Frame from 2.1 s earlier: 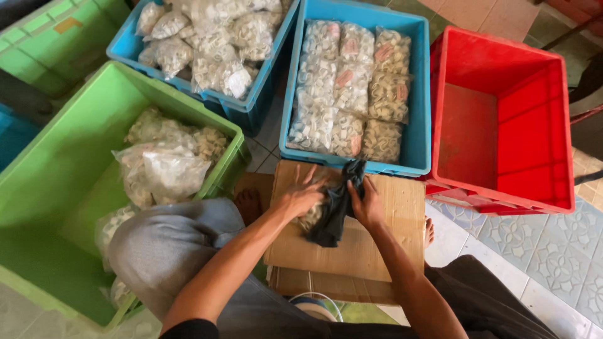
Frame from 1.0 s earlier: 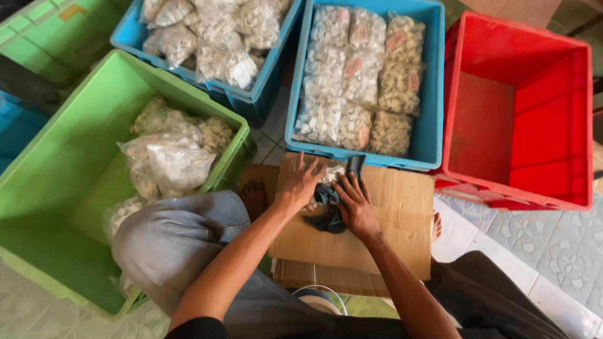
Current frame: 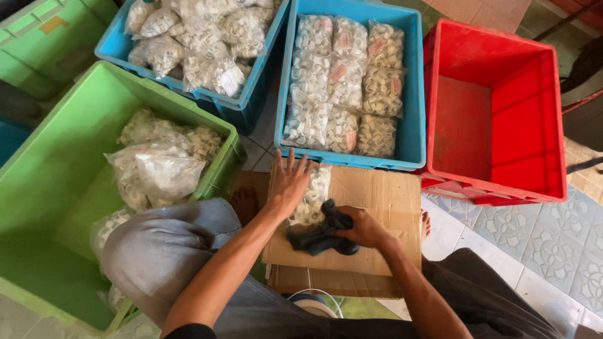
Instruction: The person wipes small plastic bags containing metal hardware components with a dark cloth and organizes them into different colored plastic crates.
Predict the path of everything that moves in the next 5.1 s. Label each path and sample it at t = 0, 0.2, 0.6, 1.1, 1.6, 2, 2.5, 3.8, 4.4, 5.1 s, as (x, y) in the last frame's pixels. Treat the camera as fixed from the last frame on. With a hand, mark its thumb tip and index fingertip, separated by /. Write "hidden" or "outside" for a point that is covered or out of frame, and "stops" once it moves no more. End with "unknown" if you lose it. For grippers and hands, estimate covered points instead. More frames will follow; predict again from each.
dark cloth: (325, 234) (338, 209) (317, 211) (322, 213) (329, 186) (314, 211) (327, 192) (325, 202) (330, 214) (338, 213)
left hand: (303, 182)/(311, 165) (304, 196)/(312, 173) (304, 191)/(312, 173) (307, 195)/(315, 169) (302, 184)/(319, 170) (298, 190)/(314, 169) (302, 186)/(317, 165) (308, 183)/(315, 163) (303, 186)/(319, 170) (311, 200)/(332, 184)
right hand: (333, 235)/(333, 210) (340, 207)/(351, 184) (312, 224)/(316, 205) (318, 223)/(320, 206) (334, 174)/(340, 161) (325, 197)/(326, 184) (326, 201)/(328, 184) (324, 211)/(326, 198) (332, 215)/(326, 209) (340, 179)/(339, 173)

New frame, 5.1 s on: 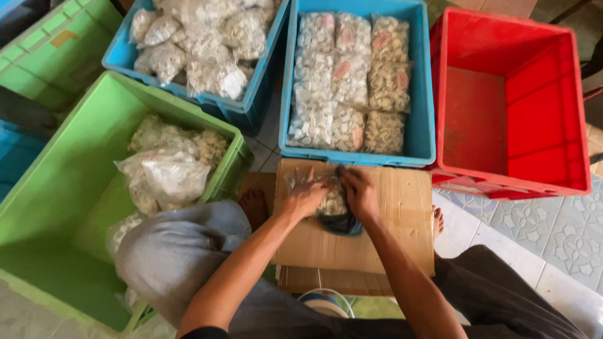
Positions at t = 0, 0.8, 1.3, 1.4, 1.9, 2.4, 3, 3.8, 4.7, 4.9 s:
dark cloth: (343, 213) (337, 223) (340, 222) (336, 242) (338, 223) (347, 245) (332, 214) (358, 245) (378, 184) (351, 190)
clear bag of hardware with pink label: (324, 196) (320, 194) (317, 196) (320, 194) (316, 198) (321, 195) (309, 198) (331, 205) stops
left hand: (316, 200)/(336, 183) (316, 200)/(333, 181) (318, 198)/(334, 180) (319, 199)/(334, 181) (316, 204)/(334, 189) (306, 195)/(320, 171) (307, 216)/(314, 179) (331, 236)/(330, 191) (329, 213)/(338, 177) (314, 211)/(338, 173)
right hand: (344, 179)/(343, 172) (338, 199)/(340, 188) (340, 187)/(343, 177) (341, 220)/(344, 207) (333, 191)/(339, 182) (343, 218)/(344, 211) (322, 172)/(323, 166) (353, 219)/(351, 207) (382, 161)/(399, 145) (343, 201)/(349, 173)

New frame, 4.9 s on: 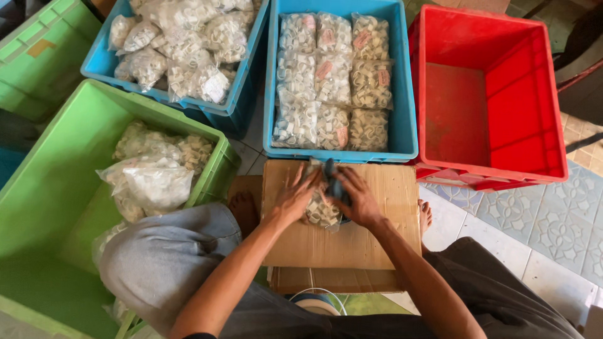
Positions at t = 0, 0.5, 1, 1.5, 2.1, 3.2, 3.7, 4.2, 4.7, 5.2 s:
dark cloth: (335, 188) (333, 184) (316, 217) (324, 209) (335, 183) (335, 189) (330, 191) (314, 208) (323, 189) (347, 187)
clear bag of hardware with pink label: (321, 202) (319, 200) (325, 191) (321, 195) (318, 201) (312, 195) (310, 201) (305, 203) (303, 207) (308, 205)
left hand: (302, 210)/(323, 172) (300, 210)/(320, 173) (303, 200)/(319, 176) (299, 208)/(318, 177) (298, 214)/(318, 178) (303, 207)/(310, 180) (303, 202)/(320, 190) (297, 206)/(312, 175) (300, 218)/(317, 183) (307, 222)/(314, 181)
right hand: (328, 199)/(332, 171) (332, 197)/(329, 180) (317, 237)/(302, 230) (327, 213)/(317, 198) (327, 195)/(327, 178) (337, 177)/(337, 162) (328, 189)/(332, 178) (324, 220)/(316, 202) (332, 201)/(330, 189) (351, 185)/(353, 173)

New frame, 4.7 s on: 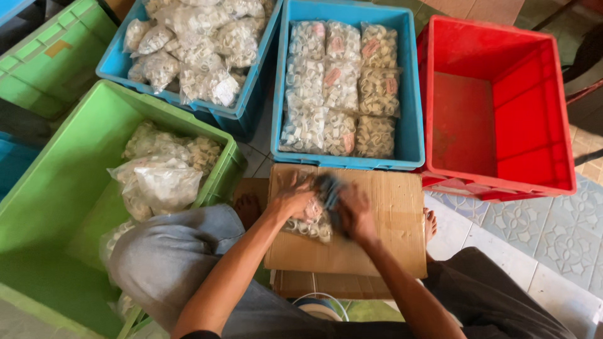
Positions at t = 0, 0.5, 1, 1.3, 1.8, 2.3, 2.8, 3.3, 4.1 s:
dark cloth: (330, 194) (354, 193) (380, 193) stops
clear bag of hardware with pink label: (309, 212) (315, 210) (319, 208) (315, 209) (313, 207) (322, 194) (371, 123) (385, 132) (375, 131)
left hand: (306, 222)/(324, 188) (313, 226)/(321, 186) (298, 216)/(320, 186) (302, 214)/(310, 172) (288, 215)/(315, 172) (305, 230)/(317, 162) (352, 155)/(365, 83) (382, 140)/(382, 105) (361, 131)/(375, 114)
right hand: (339, 206)/(337, 194) (358, 191)/(360, 179) (344, 240)/(362, 200) (328, 235)/(343, 185) (312, 245)/(326, 183) (329, 230)/(336, 174) (378, 155)/(386, 94) (392, 150)/(395, 101) (375, 150)/(380, 112)

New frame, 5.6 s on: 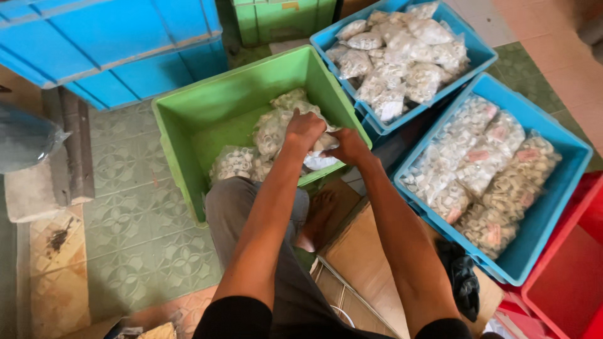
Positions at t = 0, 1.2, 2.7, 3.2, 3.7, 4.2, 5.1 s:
dark cloth: (461, 278) (461, 278) (446, 238) (441, 243) (430, 237) (419, 244) (428, 242)
clear bag of hardware: (314, 146) (423, 242) (413, 244) (412, 241) (414, 238) (419, 235) (415, 240)
left hand: (309, 141)/(315, 141) (405, 253)/(425, 231) (392, 254)/(433, 225) (386, 248)/(433, 223) (398, 244)/(428, 225) (399, 256)/(436, 225) (395, 255)/(436, 225)
right hand: (323, 155)/(322, 135) (421, 266)/(443, 248) (445, 244)/(459, 233) (447, 250)/(460, 239) (441, 254)/(447, 235) (420, 253)/(428, 242) (430, 257)/(435, 242)

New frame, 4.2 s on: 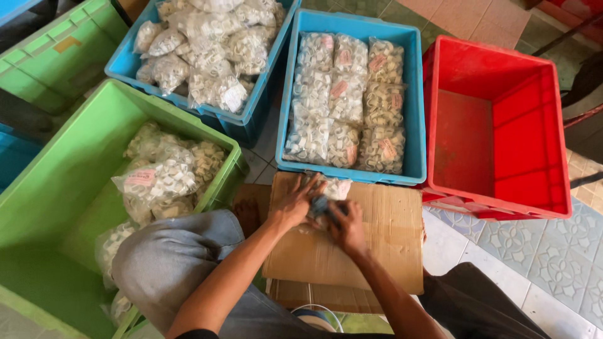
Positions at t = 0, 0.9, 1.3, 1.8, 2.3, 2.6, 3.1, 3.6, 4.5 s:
dark cloth: (325, 208) (331, 202) (325, 224) (339, 189) (342, 190) (336, 221) (359, 192) (369, 202) (344, 211)
clear bag of hardware: (324, 198) (324, 205) (328, 197) (321, 203) (323, 203) (323, 202) (334, 211) (337, 205) (324, 206)
left hand: (315, 232)/(326, 183) (311, 233)/(327, 184) (299, 218)/(325, 184) (307, 223)/(324, 181) (312, 211)/(324, 182) (315, 236)/(323, 183) (338, 215)/(315, 199) (323, 228)/(322, 195) (322, 200)/(329, 192)
right hand: (327, 219)/(327, 205) (337, 216)/(331, 202) (316, 244)/(319, 220) (338, 206)/(339, 190) (348, 200)/(349, 187) (339, 238)/(342, 214) (362, 203)/(369, 182) (368, 197)/(374, 184) (342, 189)/(352, 180)

